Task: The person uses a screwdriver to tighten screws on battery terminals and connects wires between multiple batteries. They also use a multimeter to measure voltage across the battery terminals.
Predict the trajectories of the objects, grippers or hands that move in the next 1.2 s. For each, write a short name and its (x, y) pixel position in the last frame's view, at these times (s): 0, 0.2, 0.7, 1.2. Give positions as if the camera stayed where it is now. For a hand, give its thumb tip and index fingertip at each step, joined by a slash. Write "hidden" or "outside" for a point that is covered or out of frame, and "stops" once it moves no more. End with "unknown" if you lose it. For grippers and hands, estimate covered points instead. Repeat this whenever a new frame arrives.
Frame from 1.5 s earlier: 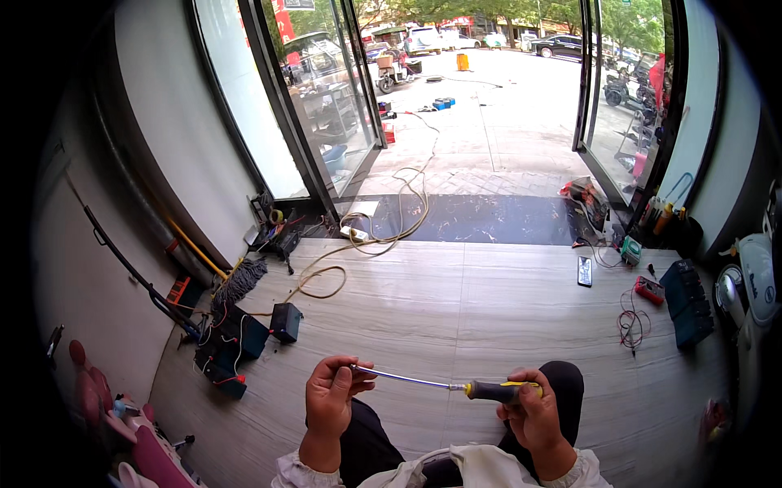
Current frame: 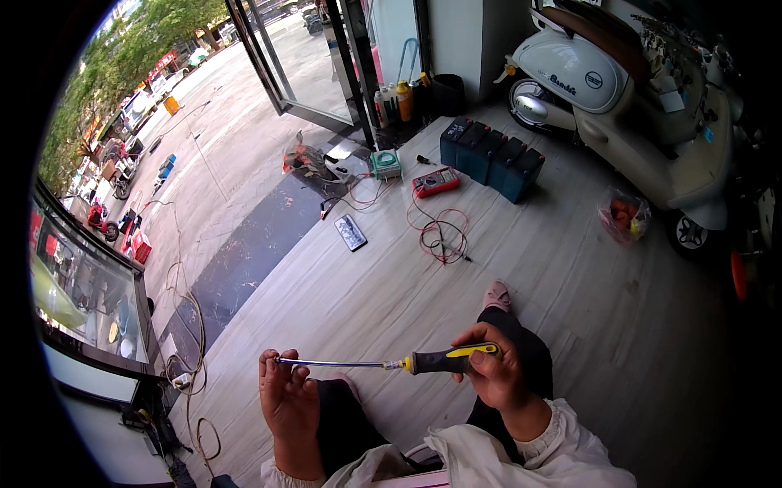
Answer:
screwdriver with black and yellow handle: (403, 364) (440, 318) (509, 249) (506, 225)
left hand: (266, 365)/(269, 352) (292, 316)/(298, 303) (375, 246)/(380, 228) (382, 224)/(387, 215)
right hand: (473, 355)/(459, 341) (509, 310)/(491, 300) (549, 243)/(526, 242) (549, 223)/(541, 218)

